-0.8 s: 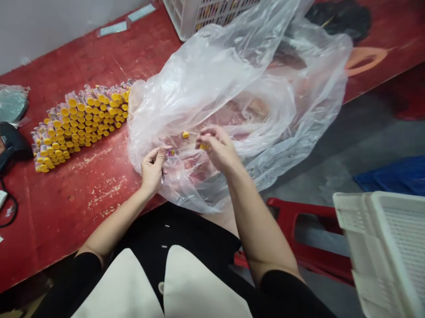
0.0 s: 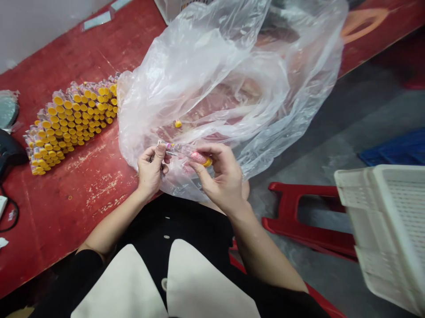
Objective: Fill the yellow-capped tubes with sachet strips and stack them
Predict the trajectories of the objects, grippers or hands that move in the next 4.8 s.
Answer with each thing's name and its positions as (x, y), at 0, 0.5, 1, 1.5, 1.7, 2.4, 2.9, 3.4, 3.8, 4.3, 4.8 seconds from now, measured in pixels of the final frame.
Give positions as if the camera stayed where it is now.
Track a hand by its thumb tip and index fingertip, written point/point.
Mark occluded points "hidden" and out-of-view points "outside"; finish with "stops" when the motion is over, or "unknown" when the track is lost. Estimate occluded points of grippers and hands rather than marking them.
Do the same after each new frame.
yellow-capped tube: (201, 159) (191, 162) (173, 164) (167, 162) (153, 157) hidden hidden hidden hidden hidden hidden
yellow-capped tube: (178, 124) (178, 124) (178, 124) (178, 124) (178, 124) (178, 124) (187, 130) (198, 150) (193, 157) (190, 160) (190, 159)
bunch of printed sachets: (163, 170) (167, 174) (155, 175) (153, 181) (143, 175) (116, 175) (153, 157) (153, 171) (160, 170) (158, 172) (161, 176)
printed sachet strip: (171, 148) (177, 152) (166, 156) (162, 158) (149, 153) hidden hidden hidden hidden hidden hidden
left hand: (165, 143)/(165, 155) (176, 150)/(172, 147) (166, 154)/(162, 137) (155, 151)/(160, 142) (142, 144)/(149, 138) (104, 157)/(104, 154) (140, 138)/(137, 130) (154, 142)/(159, 149) (170, 142)/(166, 153) (160, 135)/(158, 149) (169, 140)/(163, 148)
right hand: (193, 164)/(198, 147) (196, 173)/(192, 151) (181, 168)/(174, 158) (174, 167)/(168, 162) (164, 162)/(156, 156) (152, 75)/(148, 67) (165, 134)/(171, 136) (179, 141)/(181, 149) (171, 150)/(176, 151) (182, 163)/(187, 147) (188, 165)/(184, 146)

